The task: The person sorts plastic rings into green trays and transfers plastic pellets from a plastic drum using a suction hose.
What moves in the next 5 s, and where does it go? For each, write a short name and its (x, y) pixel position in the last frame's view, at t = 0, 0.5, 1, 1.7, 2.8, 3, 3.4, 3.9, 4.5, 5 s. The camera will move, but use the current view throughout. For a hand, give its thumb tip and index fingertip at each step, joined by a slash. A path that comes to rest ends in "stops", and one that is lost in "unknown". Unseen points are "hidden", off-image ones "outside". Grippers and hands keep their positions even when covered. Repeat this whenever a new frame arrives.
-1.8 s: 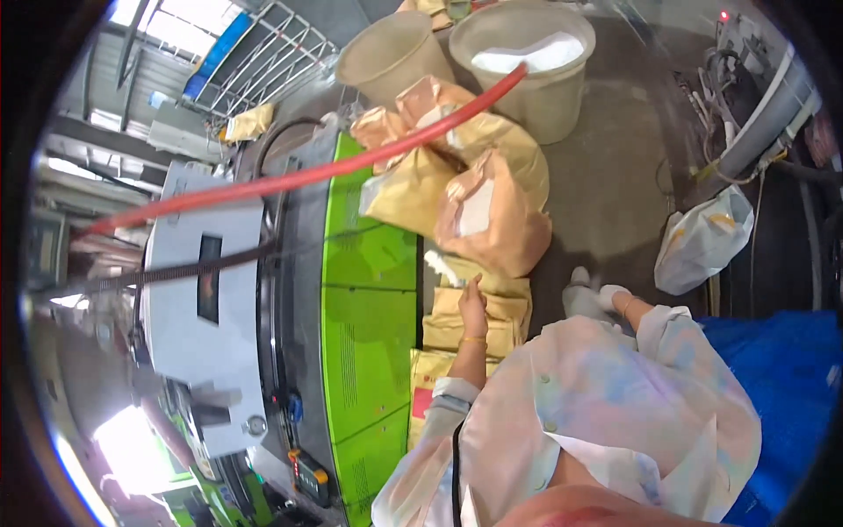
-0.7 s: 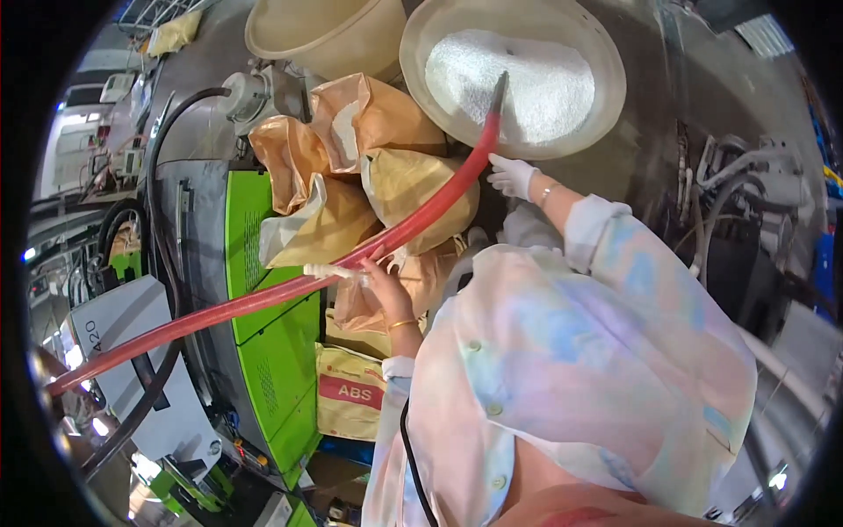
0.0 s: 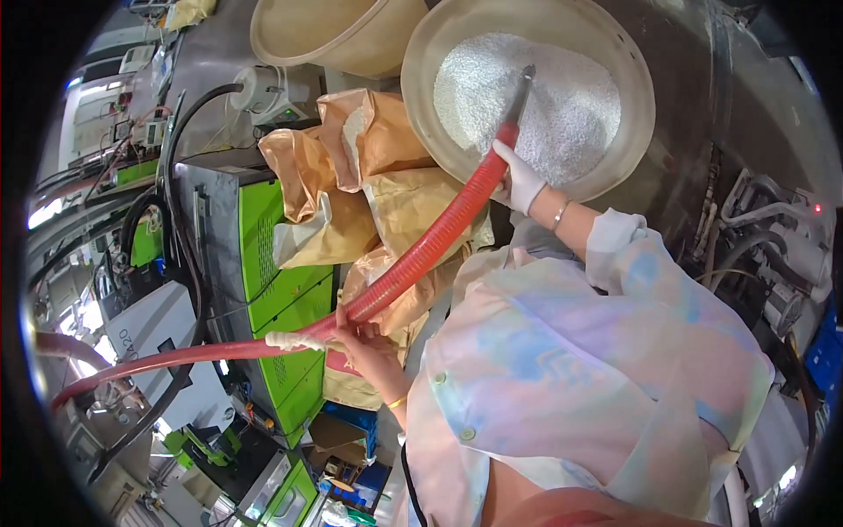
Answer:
red suction hose with metal nozzle: (391, 285) (367, 376) (378, 366) (307, 388) (367, 293) (359, 299) (376, 304) (380, 295) stops
thin rod wrapped in white cloth: (298, 341) (292, 482) (292, 482) outside (258, 381) (258, 400) (283, 385) (290, 369) (293, 359) (293, 367)
left hand: (331, 331)/(337, 306) (299, 463)/(288, 441) (305, 467)/(291, 443) (257, 501)/(239, 475) (291, 362)/(287, 344) (293, 373)/(287, 356) (313, 367)/(309, 352) (324, 354)/(317, 340) (330, 344)/(324, 330) (327, 350)/(321, 336)
right hand: (496, 145)/(491, 163) (431, 238)/(430, 257) (456, 184)/(448, 200) (386, 185)/(381, 199) (480, 117)/(474, 127) (477, 115)/(472, 126) (464, 138)/(459, 150) (467, 129)/(464, 138) stops

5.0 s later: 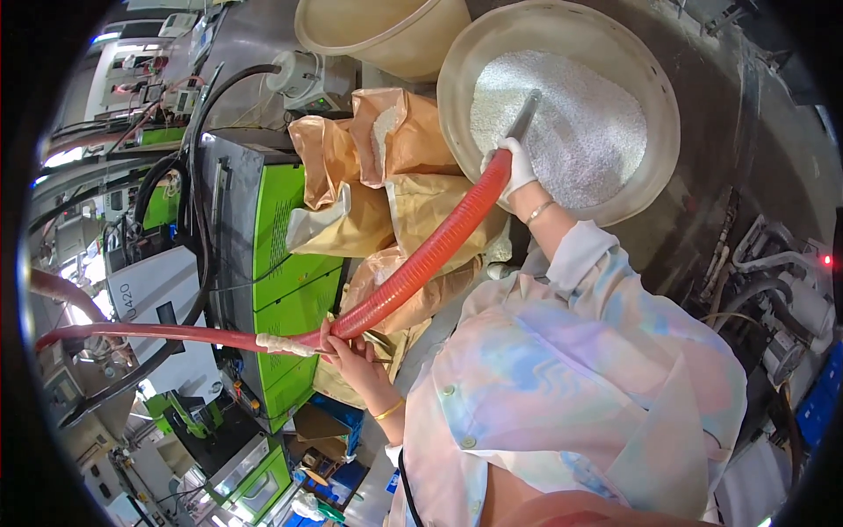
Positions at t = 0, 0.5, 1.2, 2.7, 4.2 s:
red suction hose with metal nozzle: (394, 291) (401, 285) (411, 264) (414, 256) (425, 285)
thin rod wrapped in white cloth: (291, 347) (291, 338) (300, 314) (311, 297) (303, 335)
left hand: (328, 336)/(324, 321) (331, 329)/(329, 315) (341, 307)/(340, 293) (352, 291)/(353, 277) (343, 327)/(342, 314)
right hand: (501, 138)/(495, 148) (516, 137)/(508, 149) (524, 129)/(518, 138) (525, 126)/(519, 136) (532, 150)/(524, 165)

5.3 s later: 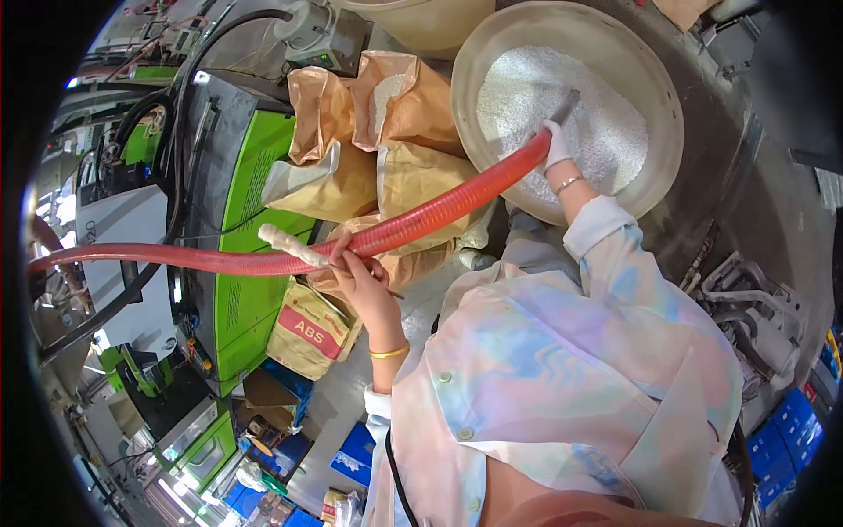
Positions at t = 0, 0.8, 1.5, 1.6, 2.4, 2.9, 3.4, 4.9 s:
red suction hose with metal nozzle: (415, 221) (409, 262) (405, 263) (406, 271) (408, 258) (421, 236) (427, 219) (422, 265)
thin rod wrapped in white cloth: (299, 249) (272, 319) (262, 321) (263, 331) (278, 304) (295, 266) (310, 238) (291, 308)
left hand: (346, 250)/(350, 236) (311, 311)/(309, 295) (304, 309)/(303, 291) (303, 319)/(301, 300) (324, 296)/(325, 280) (342, 264)/(344, 249) (357, 243)/(362, 229) (326, 301)/(330, 285)
right hand: (545, 118)/(540, 127) (530, 136)/(515, 151) (545, 126)/(529, 141) (545, 128)/(528, 144) (545, 130)/(538, 141) (547, 127)/(540, 137) (550, 118)/(546, 126) (543, 130)/(539, 140)

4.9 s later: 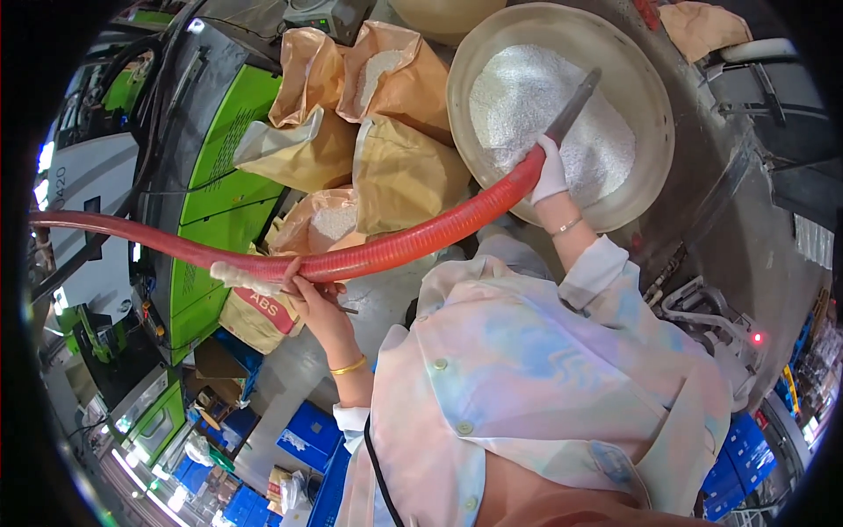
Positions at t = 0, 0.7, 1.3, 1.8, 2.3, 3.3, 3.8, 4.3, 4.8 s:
red suction hose with metal nozzle: (395, 249) (391, 251) (408, 211) (421, 192) (390, 288) (364, 387) (369, 403) stops
thin rod wrapped in white cloth: (253, 281) (250, 283) (287, 219) (294, 196) (230, 338) (229, 399) (236, 413) (245, 410) (237, 421)
left hand: (290, 276)/(296, 259) (298, 276)/(302, 260) (331, 230)/(337, 215) (342, 206)/(348, 192) (270, 322)/(268, 301) (257, 389)/(252, 368) (263, 395)/(262, 378) (272, 401)/(269, 382) (263, 402)/(262, 385)
right hand: (538, 131)/(532, 139) (537, 135)/(533, 145) (541, 123)/(537, 132) (548, 113)/(542, 122) (529, 156)/(526, 167) (515, 298)/(510, 308) (535, 316)/(528, 317) stops

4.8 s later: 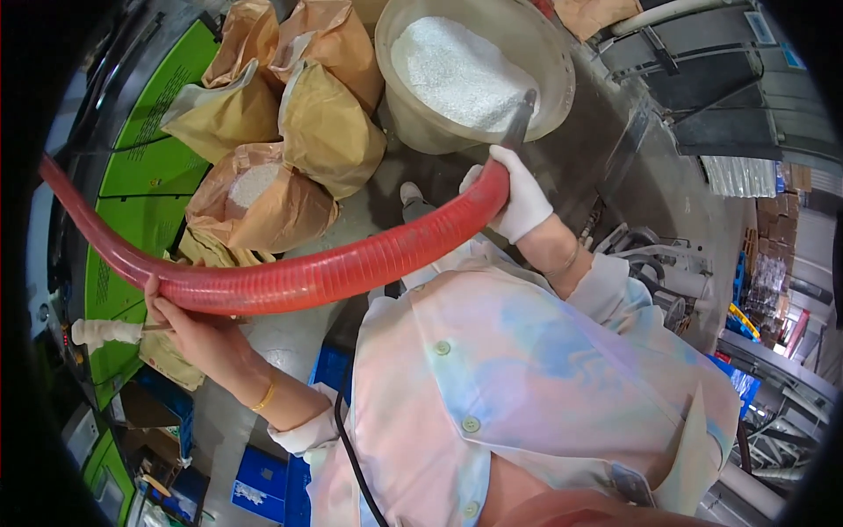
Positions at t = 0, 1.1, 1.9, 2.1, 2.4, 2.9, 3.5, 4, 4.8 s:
red suction hose with metal nozzle: (316, 279) (267, 364) (262, 367) (268, 363) (266, 358) (270, 370) (264, 369) (261, 357) (234, 369)
thin rod wrapped in white cloth: (119, 332) (120, 437) (122, 441) (126, 418) (119, 432) (121, 431) (127, 432) (118, 427) (125, 417)
left hand: (159, 296)/(162, 269) (139, 409)/(131, 387) (140, 411)/(133, 390) (145, 395)/(139, 376) (138, 405)/(131, 383) (139, 402)/(132, 382) (140, 402)/(134, 383) (138, 399)/(132, 379) (148, 388)/(144, 371)
right hand: (497, 151)/(490, 166) (369, 196)/(366, 210) (362, 192)/(355, 215) (369, 199)/(366, 209) (371, 182)/(367, 198) (367, 204)/(360, 220) (357, 207)/(357, 219) (371, 185)/(364, 204) (379, 199)/(374, 223)

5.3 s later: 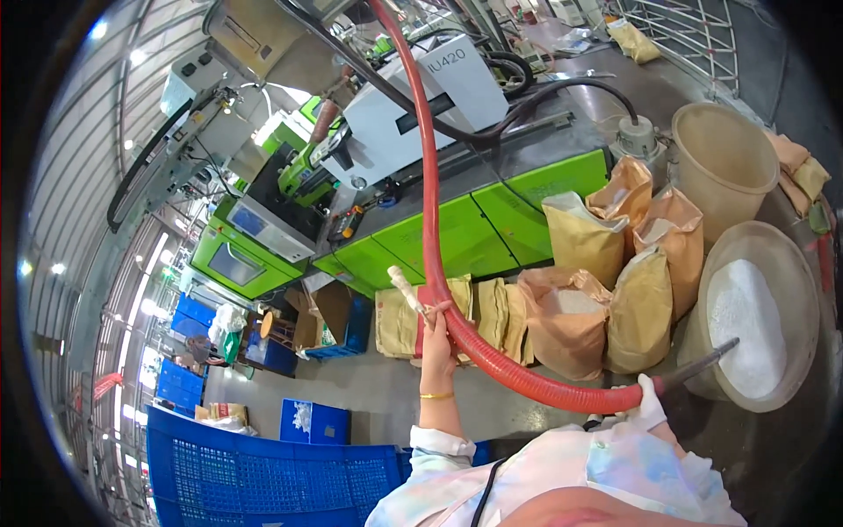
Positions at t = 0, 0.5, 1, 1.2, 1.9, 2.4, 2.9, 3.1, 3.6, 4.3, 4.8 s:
red suction hose with metal nozzle: (491, 362) (486, 377) (491, 383) (501, 376) (506, 374) (502, 376) (510, 380) (488, 381) (498, 376) (515, 370) (510, 373)
thin rod wrapped in white cloth: (410, 294) (401, 301) (392, 299) (381, 292) (409, 290) (396, 293) (383, 291) (378, 304) (387, 296) (387, 289) (384, 290)
left hand: (438, 310)/(449, 302) (432, 314)/(440, 310) (421, 312)/(430, 303) (411, 308)/(419, 296) (438, 308)/(447, 302) (426, 308)/(436, 300) (412, 309)/(420, 297) (407, 313)/(415, 303) (417, 311)/(425, 302) (417, 307)/(426, 297) (415, 307)/(423, 295)
right hand: (647, 370)/(634, 383) (623, 383)/(609, 394) (628, 374)/(616, 383) (646, 360)/(631, 368) (654, 368)/(638, 377) (652, 361)/(637, 374) (645, 350)/(632, 359) (620, 358)/(609, 366) (628, 358)/(618, 366) (657, 342)/(640, 351) (654, 346)/(638, 354)

